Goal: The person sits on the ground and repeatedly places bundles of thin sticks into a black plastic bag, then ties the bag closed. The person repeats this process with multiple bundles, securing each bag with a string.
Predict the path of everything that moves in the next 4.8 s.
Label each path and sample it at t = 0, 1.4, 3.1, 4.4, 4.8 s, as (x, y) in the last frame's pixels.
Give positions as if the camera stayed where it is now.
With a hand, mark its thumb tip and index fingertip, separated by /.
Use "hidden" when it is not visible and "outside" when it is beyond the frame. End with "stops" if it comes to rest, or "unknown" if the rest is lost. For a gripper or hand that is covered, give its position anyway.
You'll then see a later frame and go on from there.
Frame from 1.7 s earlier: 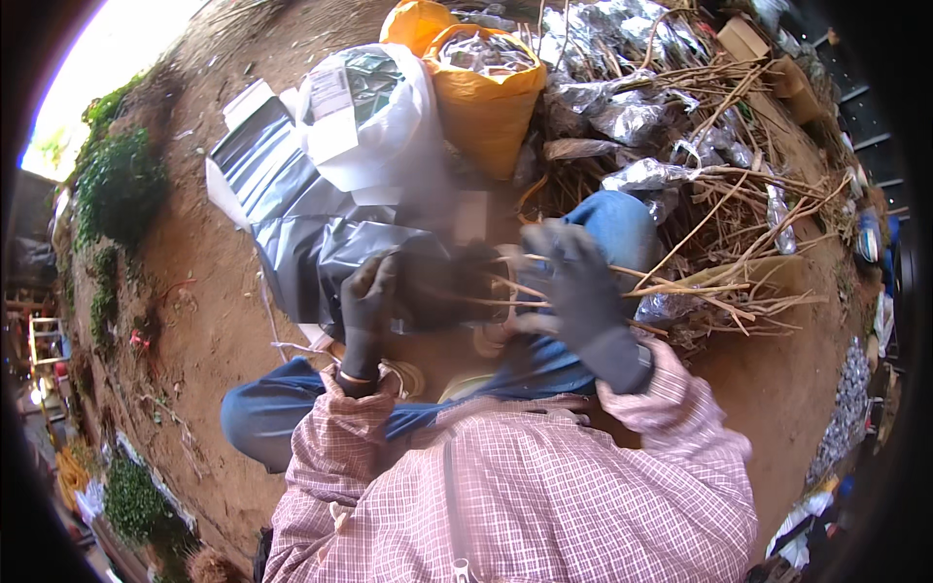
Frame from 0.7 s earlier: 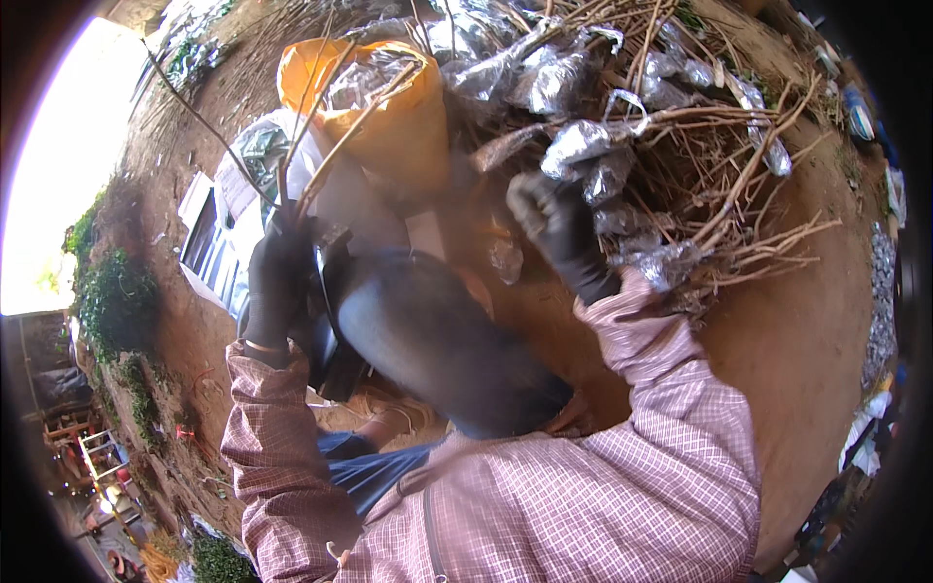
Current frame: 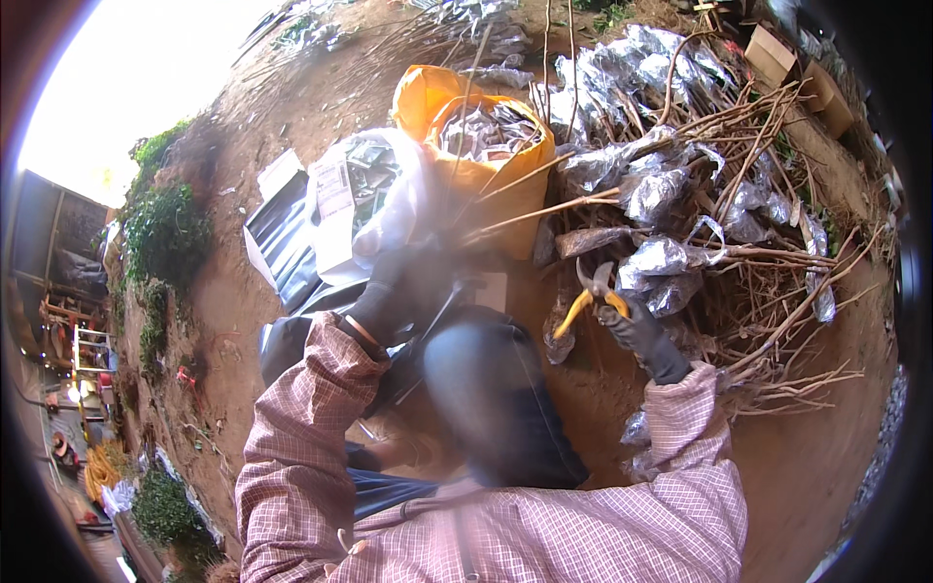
gray-black plastic mailer bag: (328, 343) (307, 325) (279, 351) (233, 428) (266, 409)
bundle of thin sticks: (488, 219) (501, 283) hidden hidden hidden
yellow-handled pruning shears: (593, 296) (554, 250) (527, 301) stops
left hand: (454, 260)/(455, 258) (458, 296)/(463, 294) (374, 411)/(364, 385) (327, 465)/(329, 451) (376, 459)/(360, 450)
right hand: (612, 306)/(590, 305) (553, 243)/(548, 226) (393, 383)/(380, 366) (397, 398)/(396, 389) (366, 472)/(361, 459)

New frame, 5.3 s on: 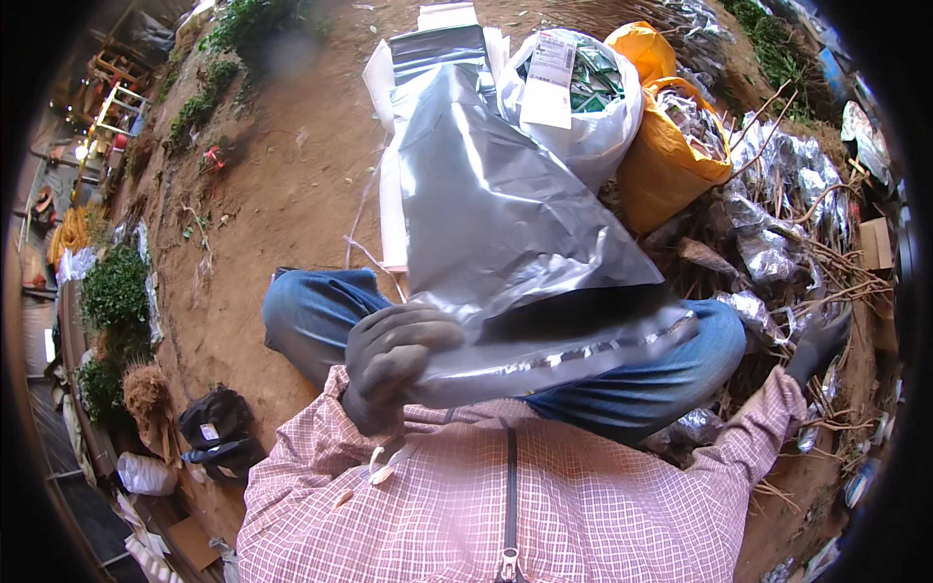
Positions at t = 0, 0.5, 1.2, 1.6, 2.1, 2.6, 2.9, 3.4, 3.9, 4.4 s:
gray-black plastic mailer bag: (503, 233) (474, 235) (476, 253) (488, 208) (488, 208) (482, 232) (438, 174) (427, 176) (214, 357) (214, 425)
white shipping label: (551, 61) (551, 61) (551, 61) (551, 61) (559, 121) (619, 102) (440, 147) (442, 185) (124, 395) hidden
strip of shipping labels: (547, 93) (547, 93) (547, 93) (547, 93) (553, 81) (547, 72) stops
left hand: (467, 378)/(433, 347) (408, 346)/(409, 357) (475, 356)/(465, 322) (523, 247)/(529, 225) (567, 159)/(567, 152) (436, 193)/(442, 203) (387, 184)/(416, 170) (351, 231)/(378, 201) (263, 395)/(256, 382) (271, 272)/(267, 263)
right hand: (830, 283)/(845, 279) (579, 329)/(574, 320) (544, 341)/(537, 347) (559, 160)/(585, 119) (603, 129)/(596, 116) (639, 135)/(639, 131) (432, 226)/(431, 186) (475, 261)/(476, 225) (250, 354)/(204, 318) (567, 154)/(558, 140)

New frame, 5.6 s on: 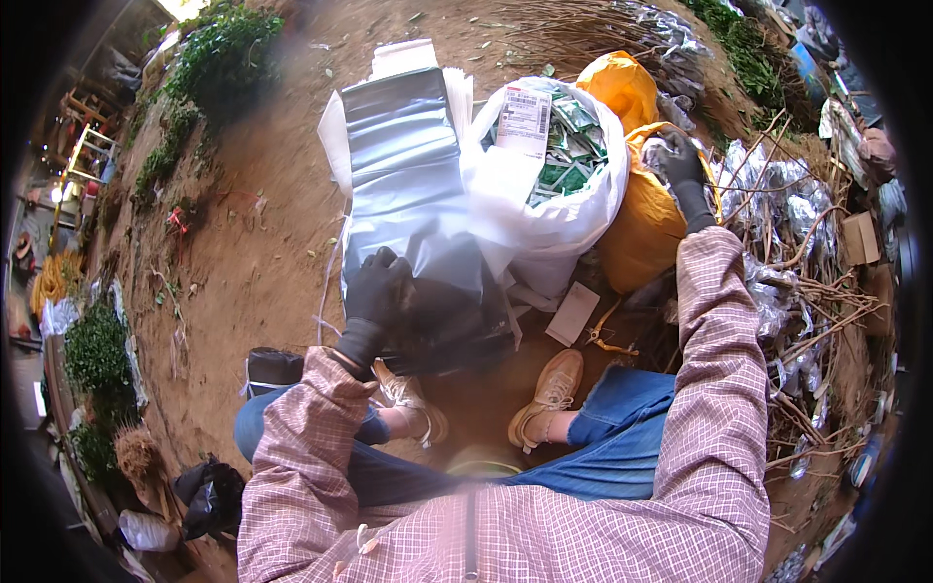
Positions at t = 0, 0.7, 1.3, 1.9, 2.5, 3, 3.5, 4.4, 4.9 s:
gray-black plastic mailer bag: (423, 240) (406, 263) (455, 279) (431, 289) (494, 332) (495, 328) (484, 322) (474, 359) (440, 339)
bundle of sticks with wrapped roots: hidden hidden hidden (788, 459) (755, 442) (763, 371) (751, 356) hidden hidden
bundle of sticks with wrapped roots: hidden hidden hidden (717, 481) (717, 481) (717, 481) (695, 485) (692, 493) (633, 425)
left hand: (407, 286)/(404, 281) (365, 241)/(365, 232) (457, 327)/(463, 319) (342, 231)/(357, 204) (415, 282)/(428, 274) (419, 297)/(427, 291) (423, 281)/(429, 269) (485, 335)/(492, 327) (494, 325)/(504, 325)
right hand: (664, 140)/(665, 132) (532, 193)/(540, 180) (492, 307)/(489, 287) (725, 457)/(727, 444) (771, 452)/(769, 439) (778, 408)/(790, 389) (696, 494)/(694, 498) (694, 476)/(683, 453) (579, 477)/(596, 456)

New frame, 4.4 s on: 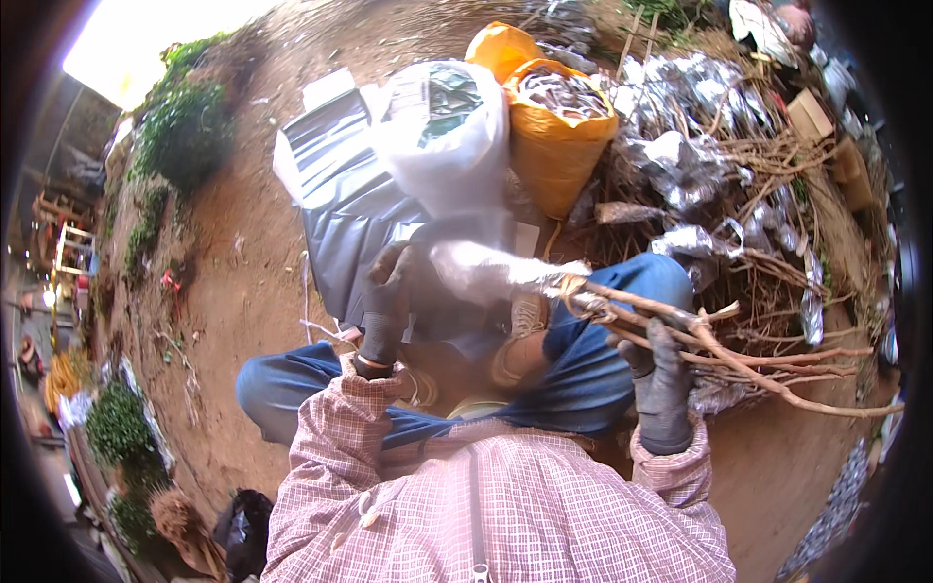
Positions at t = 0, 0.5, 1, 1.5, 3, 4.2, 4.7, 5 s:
gray-black plastic mailer bag: (372, 233) (357, 235) (345, 239) (360, 254) (233, 121) (370, 244) (335, 236) (303, 243)
bundle of sticks with wrapped roots: (634, 313) (583, 307) (561, 307) (570, 318) (432, 231) hidden hidden hidden
left hand: (413, 256)/(420, 250) (425, 253)/(435, 252) (395, 244)/(400, 241) (407, 290)/(396, 272) (276, 217)/(299, 193) (470, 387)/(465, 388) (342, 364)/(360, 330) (365, 329)/(304, 311)
right hand: (654, 322)/(635, 307) (534, 358)/(535, 325) (716, 360)/(716, 345) (737, 385)/(742, 354) (568, 326)/(558, 288) (429, 314)/(434, 303) (457, 291)/(438, 275) (436, 246)/(421, 230)

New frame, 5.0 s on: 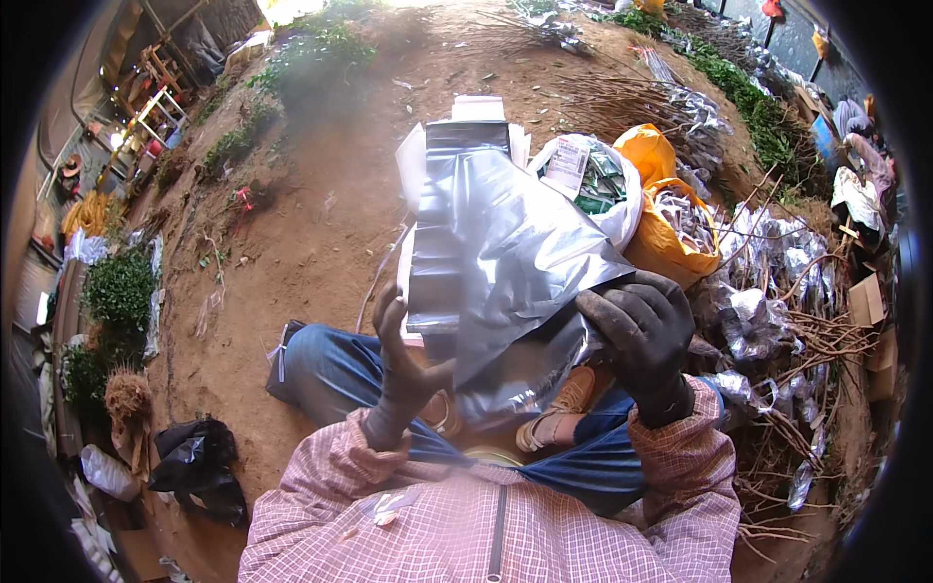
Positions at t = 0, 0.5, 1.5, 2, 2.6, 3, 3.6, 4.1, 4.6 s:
strip of shipping labels: (561, 175) (561, 175) (561, 175) (561, 175) (561, 175) (561, 175) (577, 196) (568, 200) (568, 200)
gray-black plastic mailer bag: (525, 270) (524, 281) (533, 331) (500, 330) (490, 337) (503, 293) (503, 293) (485, 310) (476, 271)
white shipping label: (566, 165) (566, 165) (566, 165) (566, 165) (566, 165) (566, 165) (580, 196) (694, 167) (490, 265)
left hand: (461, 351)/(419, 309) (452, 379)/(459, 347) (482, 436)/(488, 413) (413, 414)/(412, 427) (445, 413)/(457, 413) (504, 377)/(521, 363) (566, 270)/(579, 254) (473, 259)/(454, 247) (424, 248)/(452, 242)
right hand: (590, 318)/(592, 302) (626, 380)/(629, 367) (755, 348)/(768, 333) (565, 438)/(569, 452) (532, 448)/(521, 450) (577, 241)/(592, 217) (598, 240)/(597, 223) (707, 210)/(711, 197) (469, 288)/(470, 240)

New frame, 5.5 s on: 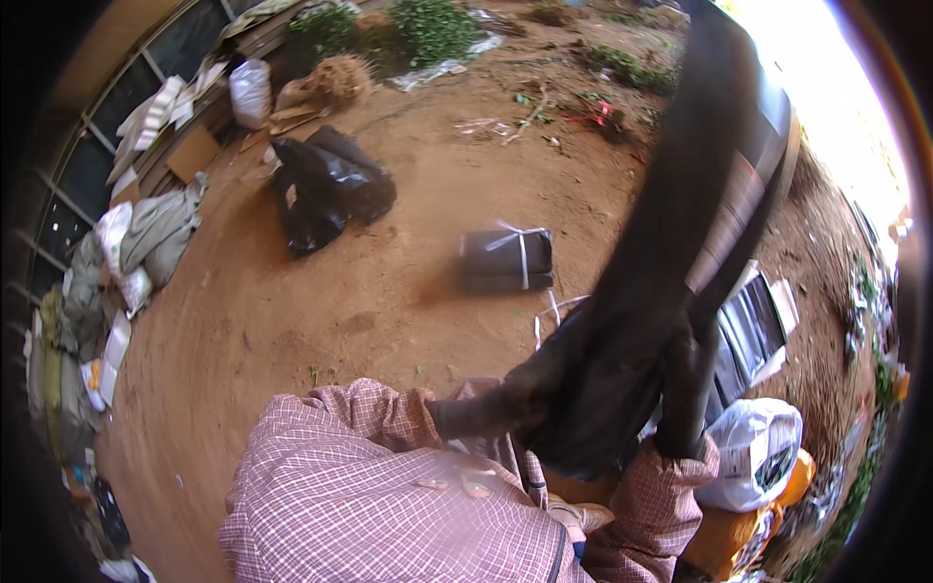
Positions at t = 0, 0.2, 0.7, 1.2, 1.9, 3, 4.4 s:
gray-black plastic mailer bag: (674, 255) (476, 145) (384, 168) (384, 168) (384, 168) (384, 168) hidden
white shipping label: (726, 222) (467, 50) (386, 143) (386, 143) (386, 143) hidden hidden
gray-black plastic mailer bag: (741, 343) (741, 343) (741, 343) (741, 343) (741, 343) (739, 419) (692, 458)
left hand: (540, 421)/(565, 377) (463, 256)/(458, 229) (499, 208)/(503, 200) (622, 402)/(637, 398) (620, 399)/(632, 394) (673, 416)/(674, 424) (715, 415)/(707, 416)
right hand: (674, 323)/(679, 290) (614, 309)/(631, 251) (731, 478)/(730, 467) (736, 564)/(739, 562) (758, 467)/(765, 462) (656, 419)/(655, 412) outside

